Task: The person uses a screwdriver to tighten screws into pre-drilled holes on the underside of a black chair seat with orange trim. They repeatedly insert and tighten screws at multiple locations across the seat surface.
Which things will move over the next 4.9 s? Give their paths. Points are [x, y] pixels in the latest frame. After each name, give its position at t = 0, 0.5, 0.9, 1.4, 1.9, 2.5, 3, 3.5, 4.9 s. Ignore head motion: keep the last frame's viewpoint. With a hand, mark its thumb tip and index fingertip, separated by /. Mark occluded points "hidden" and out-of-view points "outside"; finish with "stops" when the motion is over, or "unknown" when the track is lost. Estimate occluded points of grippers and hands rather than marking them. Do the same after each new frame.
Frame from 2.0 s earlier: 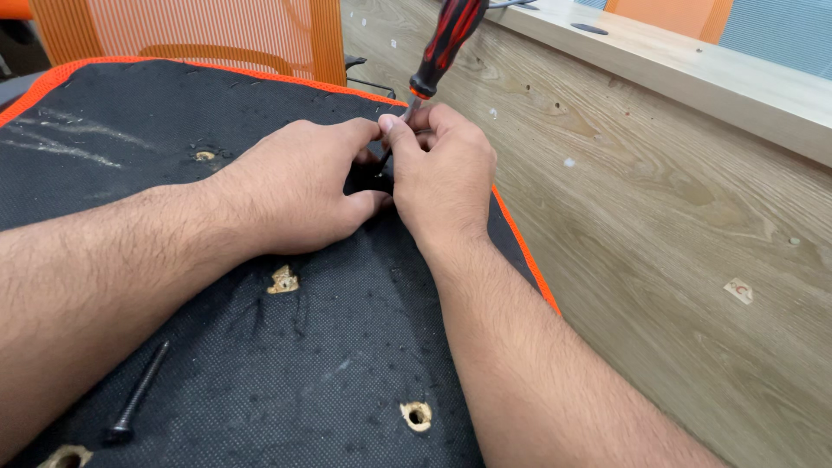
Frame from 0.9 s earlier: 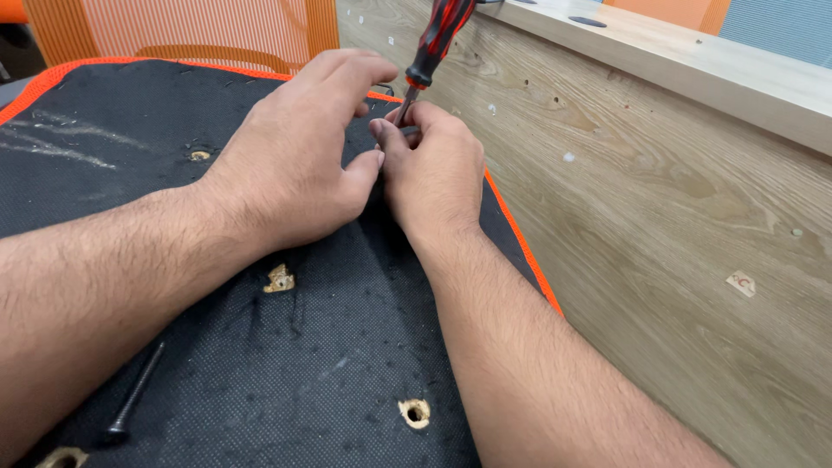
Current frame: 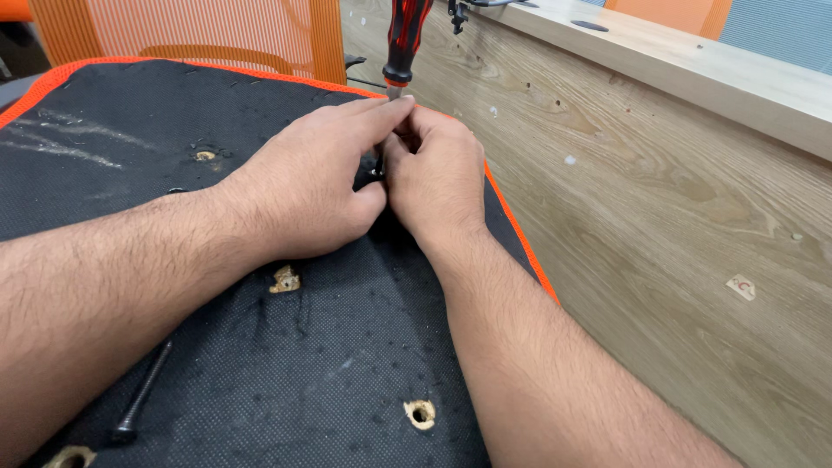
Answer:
red and black screwdriver: [399, 65] [398, 64] [394, 62] [384, 61] [380, 61] [381, 54] [387, 56] [391, 62] [396, 59]
left hand: [373, 185]/[407, 94] [372, 188]/[403, 104] [374, 189]/[399, 101] [368, 189]/[393, 101] [368, 193]/[388, 105] [368, 191]/[394, 99] [373, 191]/[400, 100] stops

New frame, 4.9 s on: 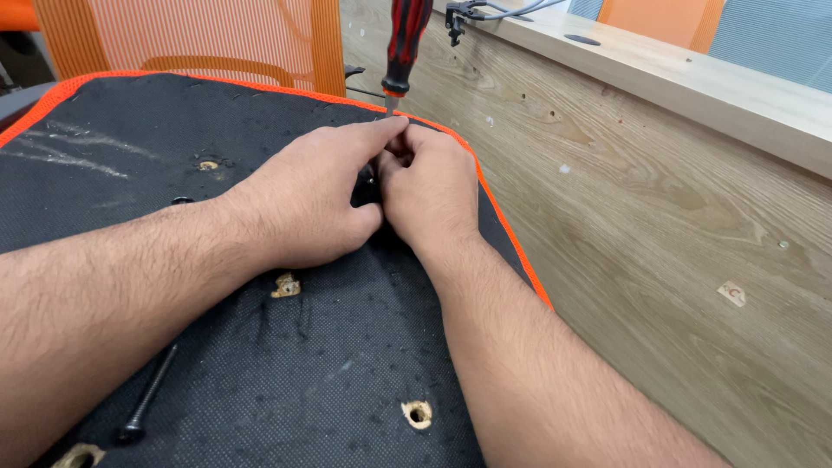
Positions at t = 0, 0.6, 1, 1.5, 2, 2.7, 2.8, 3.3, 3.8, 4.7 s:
red and black screwdriver: [397, 78] [385, 76] [378, 77] [372, 76] [353, 77] [328, 120] [356, 115] [363, 121] [380, 68] [465, 107]
left hand: [372, 207]/[402, 117] [370, 199]/[395, 112] [378, 208]/[395, 131] [371, 201]/[391, 118] [372, 210]/[383, 120] [388, 208]/[375, 128] [379, 220]/[368, 172] [369, 196]/[373, 193] [403, 177]/[392, 191] [392, 214]/[388, 181]
right hand: [383, 153]/[386, 151] [378, 149]/[384, 148] [381, 152]/[365, 149] [371, 152]/[365, 144] [374, 151]/[370, 161] [406, 152]/[396, 169] [413, 144]/[402, 165] [417, 147]/[404, 172] [429, 98]/[402, 121] [410, 142]/[411, 149]

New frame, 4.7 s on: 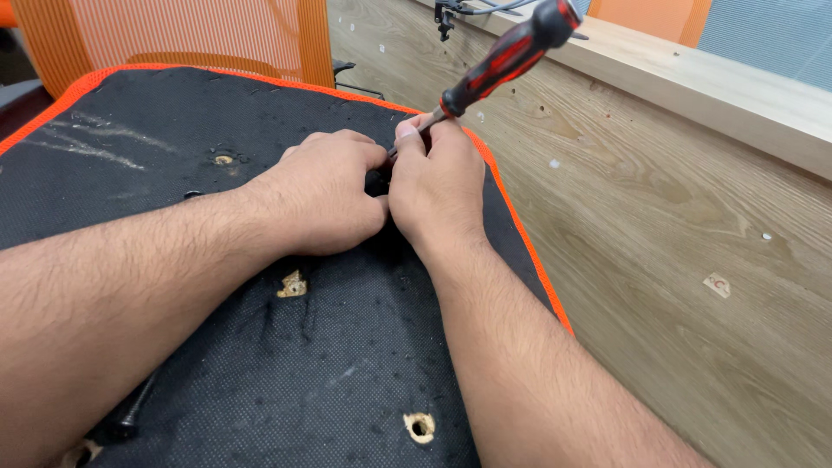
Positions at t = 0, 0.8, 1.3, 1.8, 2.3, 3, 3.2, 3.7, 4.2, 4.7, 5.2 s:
red and black screwdriver: [463, 95] [440, 90] [445, 86] [446, 86] [441, 86] [448, 85] [445, 81] [437, 77] [427, 75] [433, 79] [425, 79]
left hand: [389, 204]/[384, 171] [382, 197]/[377, 183] [382, 201]/[372, 181] [383, 222]/[372, 190] [385, 221]/[389, 182] [383, 220]/[383, 184] [385, 221]/[385, 183] [384, 223]/[390, 190] [385, 226]/[393, 194] stops
right hand: [407, 131]/[408, 138] [398, 130]/[397, 144] [401, 127]/[398, 142] [403, 126]/[402, 140] [398, 131]/[399, 146] [401, 132]/[404, 137] [406, 121]/[398, 128] [398, 132]/[401, 137] [395, 125]/[393, 131] [399, 123]/[396, 133] [400, 132]/[404, 142]

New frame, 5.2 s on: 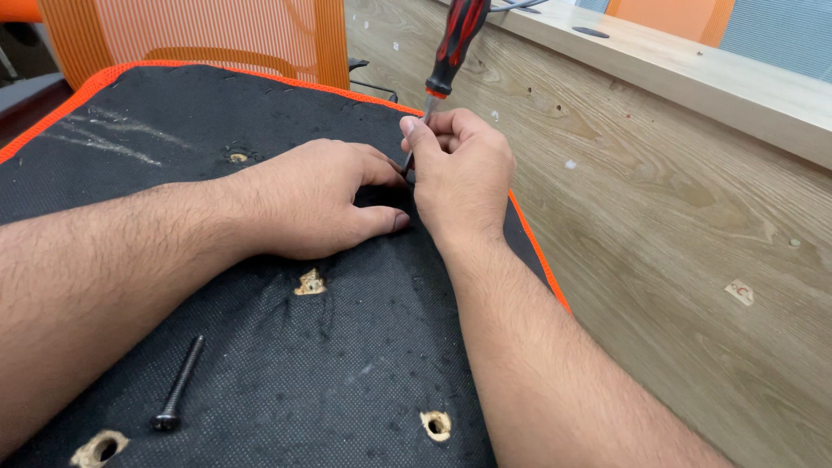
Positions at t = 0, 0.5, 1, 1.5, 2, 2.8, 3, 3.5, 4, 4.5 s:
red and black screwdriver: [442, 77] [445, 76] [422, 69] [409, 69] [439, 74] [444, 78] [435, 76] [458, 80] [456, 79] [445, 77]
right hand: [415, 130]/[419, 141] [414, 120]/[408, 126] [395, 114]/[410, 127] [396, 127]/[404, 128] [407, 123]/[417, 130] [411, 113]/[412, 126] [409, 114]/[409, 131] [418, 120]/[423, 136] [415, 117]/[414, 115] [411, 128]/[423, 138]

